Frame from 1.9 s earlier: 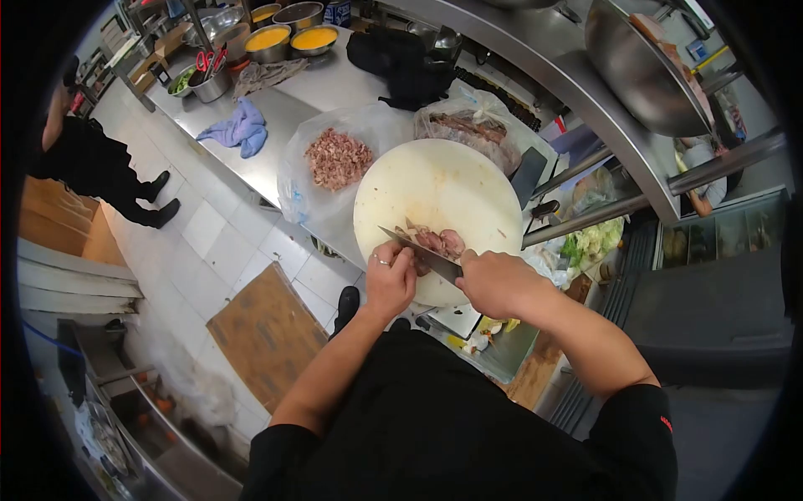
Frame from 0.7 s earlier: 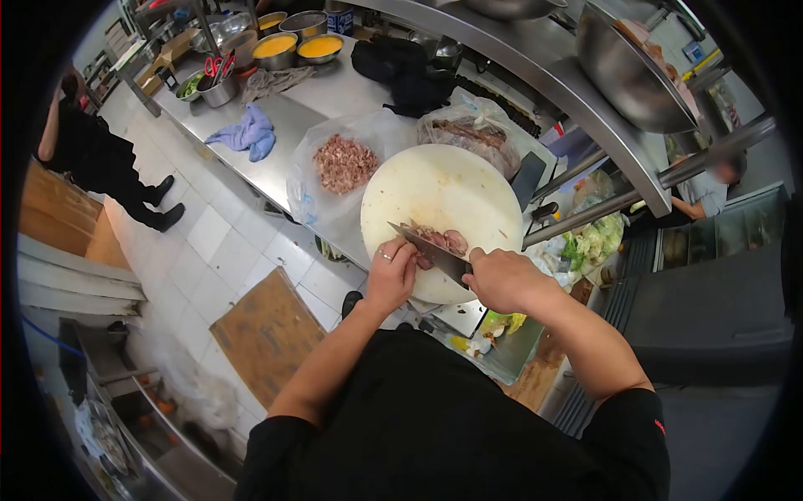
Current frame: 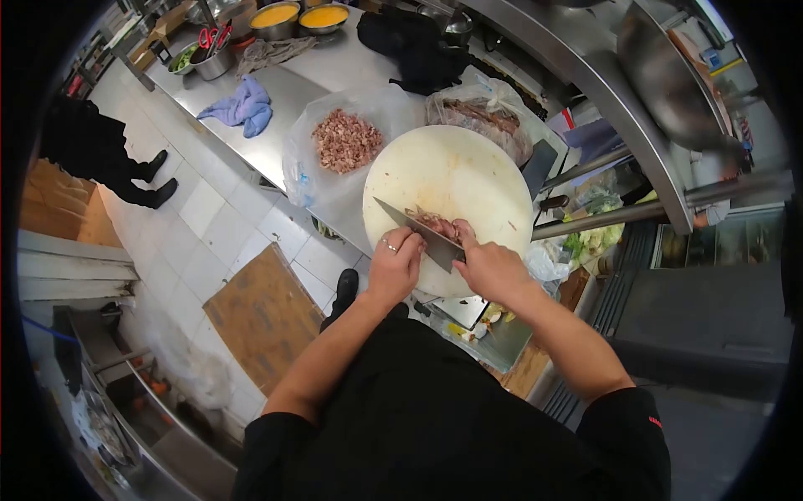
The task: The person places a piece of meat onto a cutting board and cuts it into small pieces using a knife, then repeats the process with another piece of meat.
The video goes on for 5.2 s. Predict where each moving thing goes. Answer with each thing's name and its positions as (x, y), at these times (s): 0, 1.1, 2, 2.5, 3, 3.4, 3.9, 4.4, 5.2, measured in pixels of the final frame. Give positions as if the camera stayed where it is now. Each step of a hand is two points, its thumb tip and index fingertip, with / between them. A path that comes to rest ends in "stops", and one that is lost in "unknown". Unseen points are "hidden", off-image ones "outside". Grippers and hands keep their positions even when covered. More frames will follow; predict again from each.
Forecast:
large kitchen knife: (430, 242) (502, 288) (497, 278) (505, 261) (470, 256) (464, 250) (473, 239) (525, 224) (480, 241)
portion of pink meat: (430, 230) (450, 245) (448, 233) (447, 236) (450, 255) (449, 248) stops
left hand: (418, 245)/(420, 236) (472, 261)/(471, 229) (463, 257)/(469, 227) (465, 255)/(473, 218) (449, 247)/(455, 241) (448, 248)/(453, 237) (446, 251)/(453, 231) (447, 249)/(449, 223) (440, 241)/(443, 223)
right hand: (459, 263)/(470, 240) (510, 319)/(508, 317) (501, 312)/(509, 310) (506, 305)/(515, 297) (491, 301)/(494, 286) (487, 292)/(492, 283) (490, 269)/(500, 267) (527, 258)/(538, 255) (491, 272)/(502, 271)

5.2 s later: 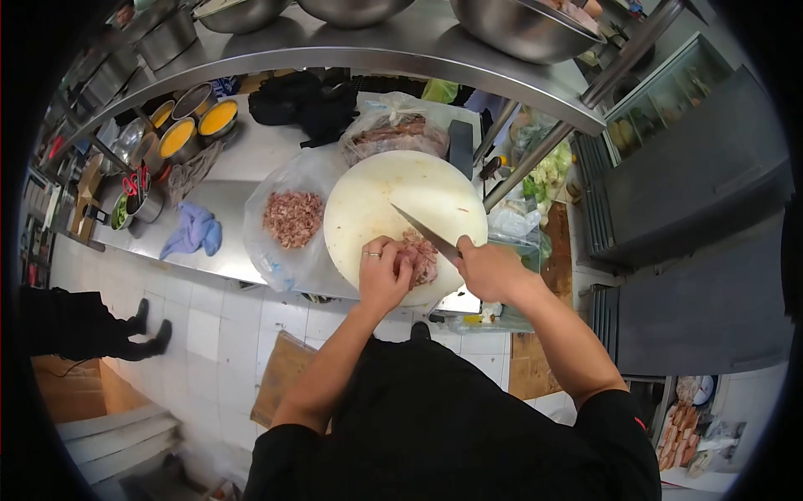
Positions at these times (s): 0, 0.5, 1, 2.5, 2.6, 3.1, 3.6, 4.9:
large kitchen knife: (437, 240) (430, 251) (424, 244) (418, 254) (421, 252) (424, 249) (418, 254) (411, 255)
left hand: (408, 258)/(402, 242) (408, 259)/(406, 247) (407, 258)/(403, 245) (404, 258)/(402, 250) (404, 258)/(402, 250) (397, 263)/(396, 255) (402, 266)/(400, 256) (399, 270)/(398, 263)
right hand: (459, 260)/(469, 253) (454, 266)/(464, 259) (447, 259)/(455, 253) (446, 276)/(458, 268) (446, 267)/(457, 259) (447, 269)/(458, 261) (445, 268)/(453, 259) (448, 268)/(450, 260)

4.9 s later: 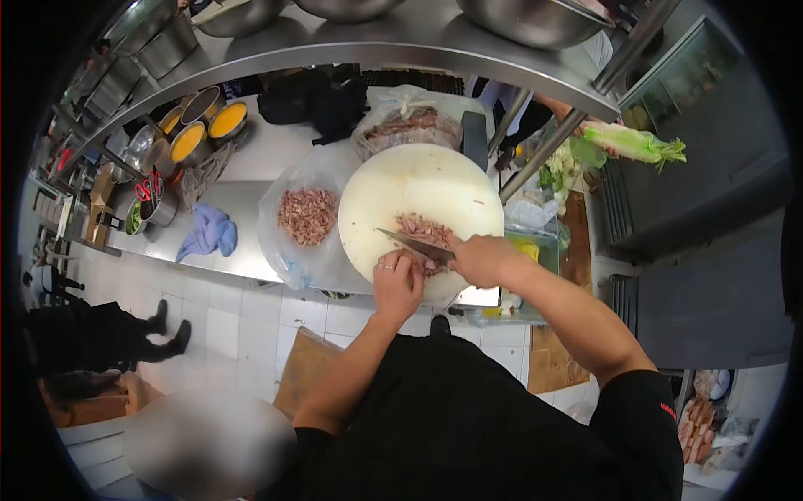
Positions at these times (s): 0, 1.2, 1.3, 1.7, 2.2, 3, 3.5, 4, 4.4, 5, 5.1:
large kitchen knife: (427, 249) (420, 262) (413, 259) (412, 257) (412, 260) (484, 225) (501, 240) (491, 237) (472, 229) (463, 227) (456, 235)
portion of pink meat: (425, 243) (423, 242) (422, 240) (421, 239) (418, 241) (434, 245) (435, 236) (444, 240) stops
left hand: (415, 265)/(414, 258) (410, 268)/(413, 268) (410, 269)/(412, 268) (408, 270)/(409, 268) (400, 277)/(399, 271) (444, 272)/(427, 204) (465, 237)/(437, 217) (457, 237)/(454, 222) (446, 229)/(447, 221) (444, 232)/(443, 225) (442, 233)/(441, 226)
right hand: (465, 262)/(466, 254) (446, 276)/(455, 264) (447, 271)/(450, 261) (437, 267)/(447, 257) (451, 271)/(449, 261) (506, 254)/(513, 241) (520, 271)/(528, 262) (511, 270)/(516, 259) (499, 259)/(500, 249) (487, 245)/(492, 240) (483, 252)/(490, 246)

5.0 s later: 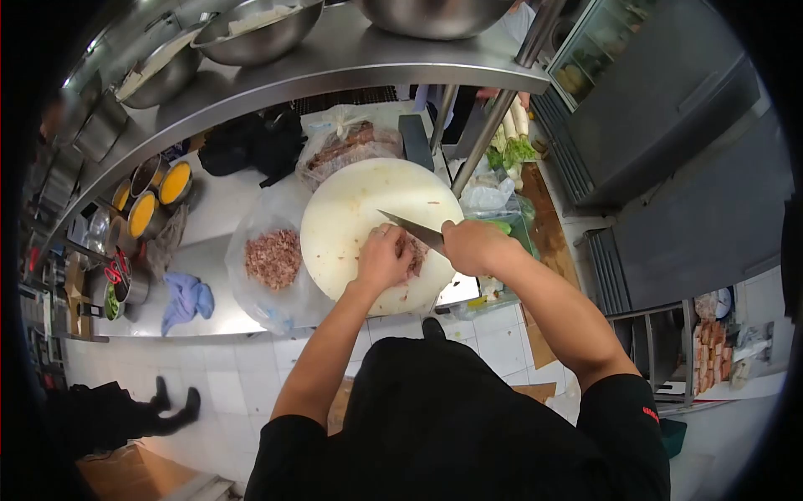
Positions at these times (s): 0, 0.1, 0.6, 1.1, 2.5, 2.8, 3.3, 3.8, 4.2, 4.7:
large kitchen knife: (423, 233) (417, 242) (419, 238) (399, 240) (402, 249) (398, 251) (391, 260) (393, 259) (389, 265) (374, 267)
portion of pink meat: (409, 254) (407, 253) (403, 253) (402, 252) (395, 251) (393, 251) (393, 249) (391, 250) stops
left hand: (406, 242)/(403, 235) (404, 243)/(402, 237) (400, 246)/(397, 239) (391, 252)/(390, 245) (385, 257)/(383, 251) (380, 257)/(379, 252) (377, 263)/(375, 258) (377, 268)/(374, 262) (372, 272)/(369, 266) (370, 277)/(367, 272)
right hand: (450, 244)/(454, 237) (448, 252)/(453, 244) (446, 252)/(447, 247) (427, 257)/(437, 249) (432, 265)/(438, 260) (434, 270)/(433, 269) (431, 280)/(430, 276) (428, 271)/(427, 265) (426, 279)/(425, 268) (408, 275)/(412, 268)

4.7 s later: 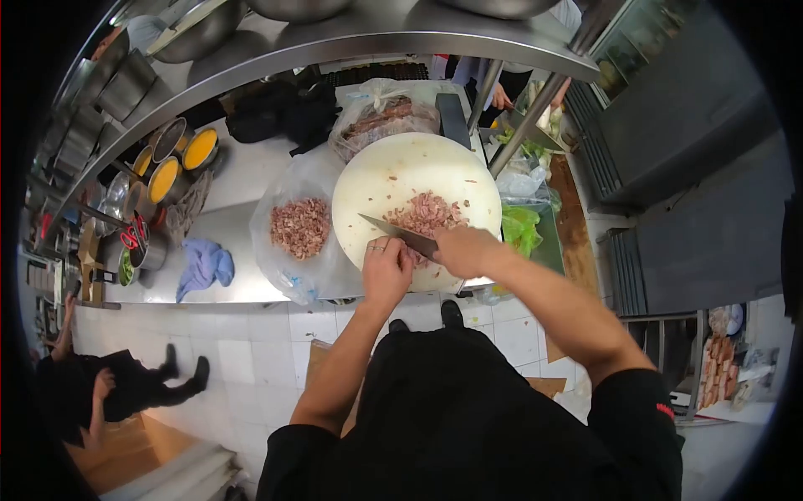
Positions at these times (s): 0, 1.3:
large kitchen knife: (410, 239) (394, 247)
left hand: (403, 250)/(401, 245) (389, 261)/(388, 257)
right hand: (445, 251)/(448, 244) (431, 251)/(431, 243)

